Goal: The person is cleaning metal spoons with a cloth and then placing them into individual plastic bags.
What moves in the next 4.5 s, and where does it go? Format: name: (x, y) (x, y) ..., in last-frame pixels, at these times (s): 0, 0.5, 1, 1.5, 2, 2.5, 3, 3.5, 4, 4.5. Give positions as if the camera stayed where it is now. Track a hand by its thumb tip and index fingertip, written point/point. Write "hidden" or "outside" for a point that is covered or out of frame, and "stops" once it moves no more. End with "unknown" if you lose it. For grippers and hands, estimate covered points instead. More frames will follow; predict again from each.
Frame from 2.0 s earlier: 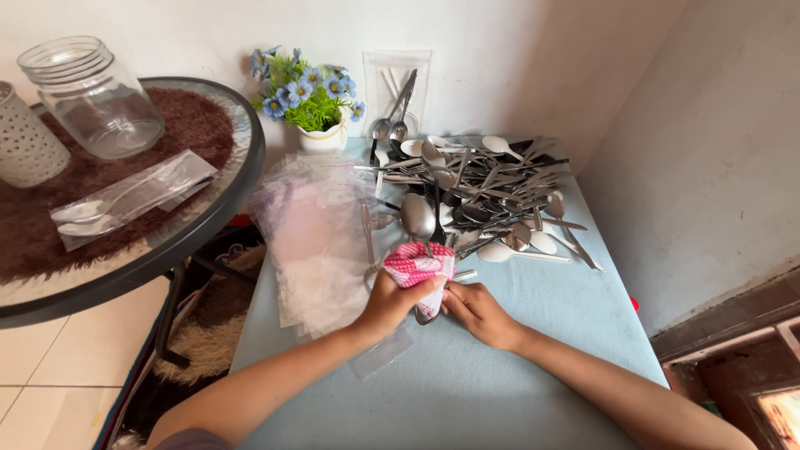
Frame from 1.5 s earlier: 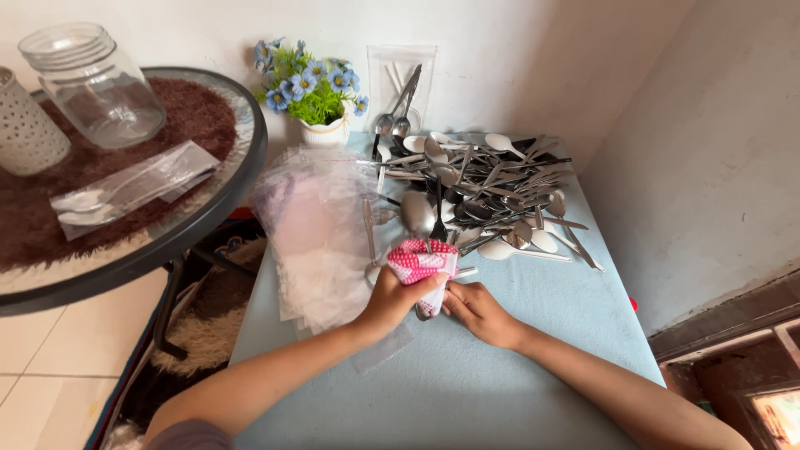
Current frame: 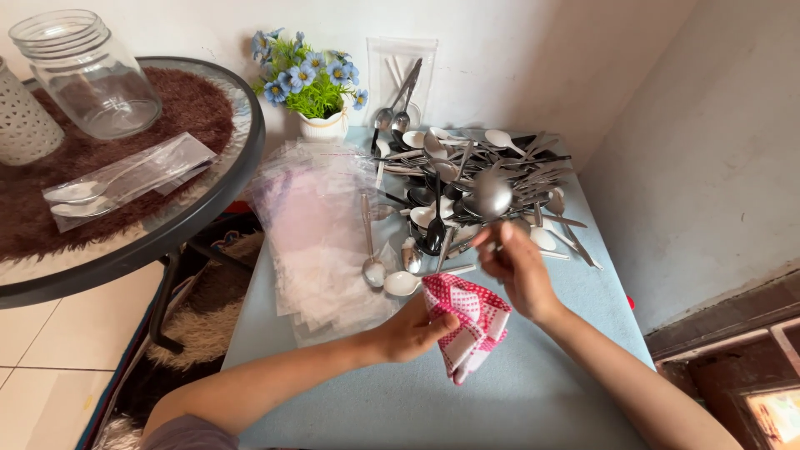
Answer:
pink and white checkered cloth: (468, 320) (494, 327) stops
round-bowled metal spoon: (494, 225) (487, 268) (495, 225) (508, 207) (535, 135) (523, 131) (510, 136) (418, 87) (412, 170) (435, 201)
clear plastic bag containing a spoon: (358, 220) (358, 220) (358, 220) (355, 223) (404, 214) (399, 219) (405, 218) (422, 187) (425, 179) (438, 175)
left hand: (460, 319)/(471, 325) (410, 225)/(401, 207) (335, 181)/(326, 175) (367, 171)/(370, 162) (441, 163)/(436, 161) (448, 169)/(442, 168) (449, 172)/(448, 167) (417, 129)/(414, 122) (416, 126)/(413, 125) (427, 143)/(419, 114)
right hand: (509, 226)/(476, 238) (494, 289)/(486, 289) (508, 237)/(498, 225) (500, 209)/(491, 204) (542, 119)/(543, 126) (539, 114)/(528, 126) (514, 121)/(511, 124) (441, 183)/(465, 105) (458, 168)/(455, 126) (471, 154)/(481, 111)

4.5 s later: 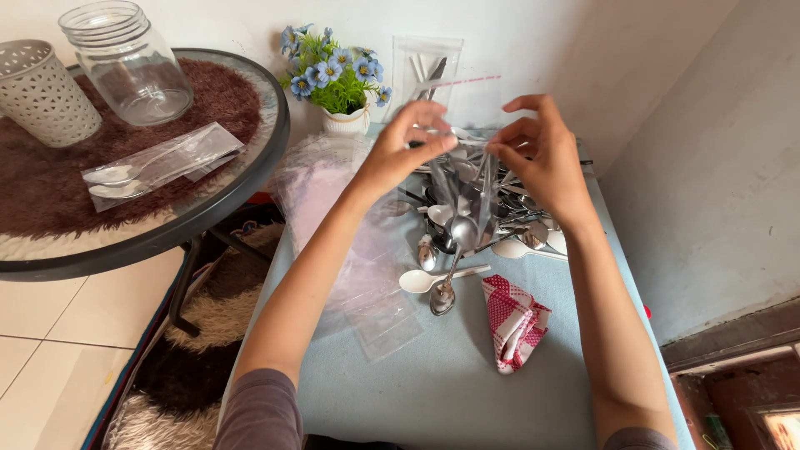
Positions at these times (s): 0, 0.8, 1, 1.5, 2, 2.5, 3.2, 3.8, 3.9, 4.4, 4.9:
pink and white checkered cloth: (514, 321) (514, 321) (514, 321) (514, 321) (514, 321) (514, 321) (514, 321) (514, 321) (514, 321) (512, 315) (509, 301)
round-bowled metal spoon: (455, 198) (452, 182) (449, 187) (464, 203) (440, 188) (440, 185) (157, 139) hidden hidden hidden hidden
clear plastic bag containing a spoon: (465, 169) (472, 160) (469, 175) (482, 188) (459, 175) (465, 168) (175, 137) (162, 156) stops
left hand: (451, 139)/(443, 111) (448, 134)/(457, 118) (444, 132)/(447, 114) (463, 168)/(460, 142) (452, 151)/(451, 148) (448, 135)/(451, 122) (196, 84)/(201, 83) (308, 165)/(312, 156) (388, 238)/(401, 230) (514, 332)/(519, 299) (488, 299)/(500, 261)
right hand: (493, 152)/(506, 110) (503, 128)/(506, 120) (503, 132)/(507, 115) (498, 143)/(495, 133) (500, 146)/(501, 136) (508, 133)/(504, 120) (521, 144)/(513, 142) (508, 177)/(497, 167) (511, 182)/(494, 179) (512, 185)/(506, 180) (512, 167)/(510, 164)

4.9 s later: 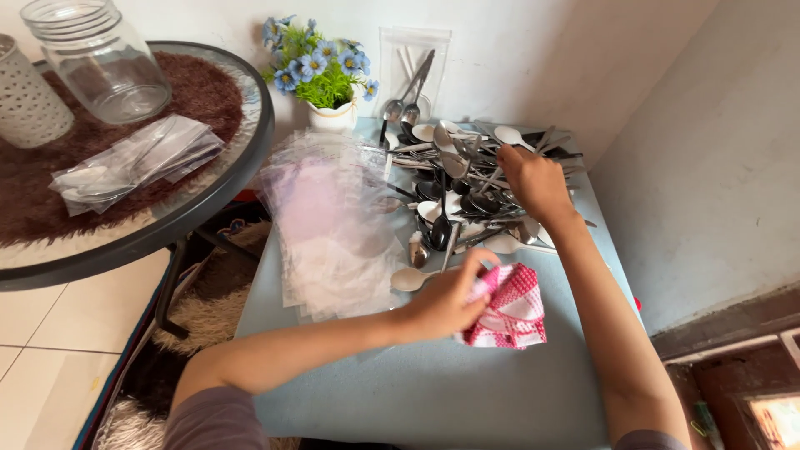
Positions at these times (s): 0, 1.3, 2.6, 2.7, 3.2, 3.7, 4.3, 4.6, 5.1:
pink and white checkered cloth: (506, 307) (441, 245) (431, 244) (426, 244) (415, 230) (430, 225) (408, 226) (419, 236) (421, 237)
shiny metal spoon: hidden (439, 273) (452, 232) (449, 232) (447, 238) (450, 239) (433, 254) stops
left hand: (483, 300)/(495, 262) (447, 252)/(455, 240) (410, 256)/(432, 220) (416, 249)/(428, 223) (395, 212)/(401, 187) (423, 241)/(429, 195) (421, 239)/(415, 217) (432, 254)/(427, 233) (437, 259)/(430, 236)
right hand: (505, 164)/(503, 162) (464, 274)/(442, 256) (459, 244)/(461, 271) (457, 245)/(457, 273) (456, 256)/(452, 277) (456, 254)/(447, 276) (442, 270)/(438, 292) stops

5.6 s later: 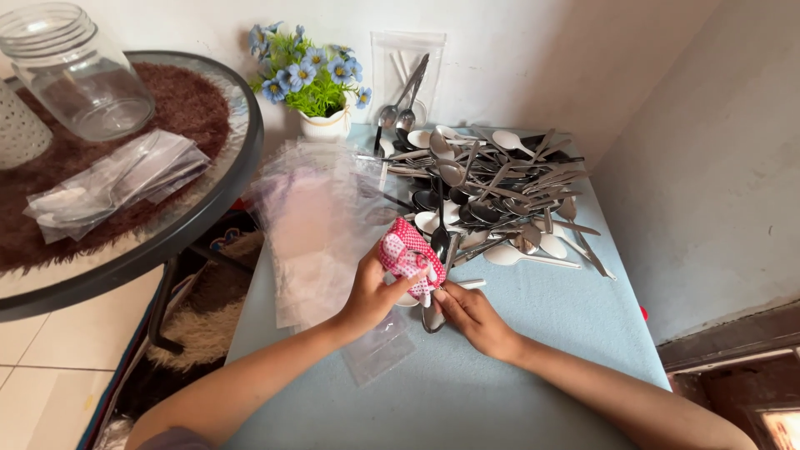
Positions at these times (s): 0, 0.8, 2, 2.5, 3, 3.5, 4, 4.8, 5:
pink and white checkered cloth: (411, 257) (399, 243) (401, 236) (384, 236) (385, 241) (381, 233) (375, 232) (409, 248) (396, 238)
shiny metal spoon: (429, 276) (426, 272) (451, 251) (427, 268) (424, 268) (424, 269) (420, 270) (426, 259) (424, 270)
left hand: (426, 275)/(417, 256) (410, 257)/(406, 246) (412, 256)/(412, 234) (394, 229)/(398, 230) (393, 236)/(396, 234) (393, 226)/(396, 230) (386, 220)/(388, 222) (424, 266)/(418, 237) (402, 250)/(399, 228)
right hand: (435, 291)/(433, 315) (437, 293)/(434, 317) (462, 266)/(445, 276) (438, 282)/(429, 296) (436, 286)/(427, 300) (435, 287)/(425, 304) (434, 289)/(425, 305) (439, 285)/(428, 294) (436, 290)/(427, 301)

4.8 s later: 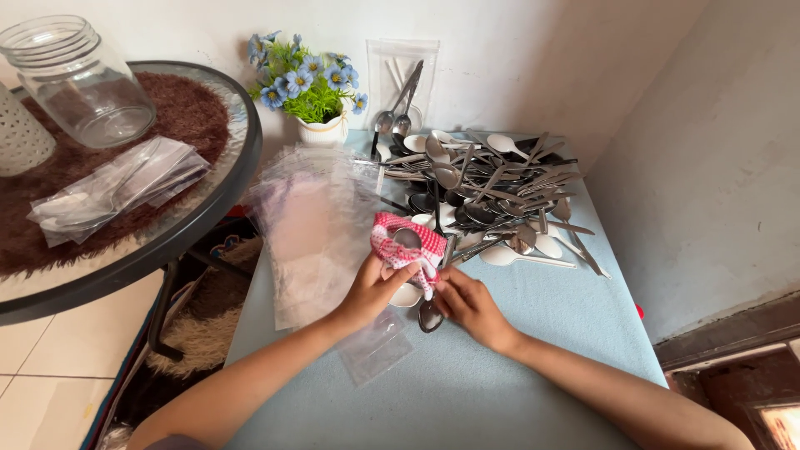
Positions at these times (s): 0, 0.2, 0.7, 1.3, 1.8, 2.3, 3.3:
pink and white checkered cloth: (408, 247) (394, 239) (392, 239) (374, 224) (410, 256) (402, 240) (382, 237)
left hand: (422, 265)/(416, 237) (400, 250)/(397, 229) (401, 255)/(398, 234) (383, 241)/(378, 219) (416, 261)/(418, 247) (408, 258)/(404, 240) (393, 252)/(391, 241)

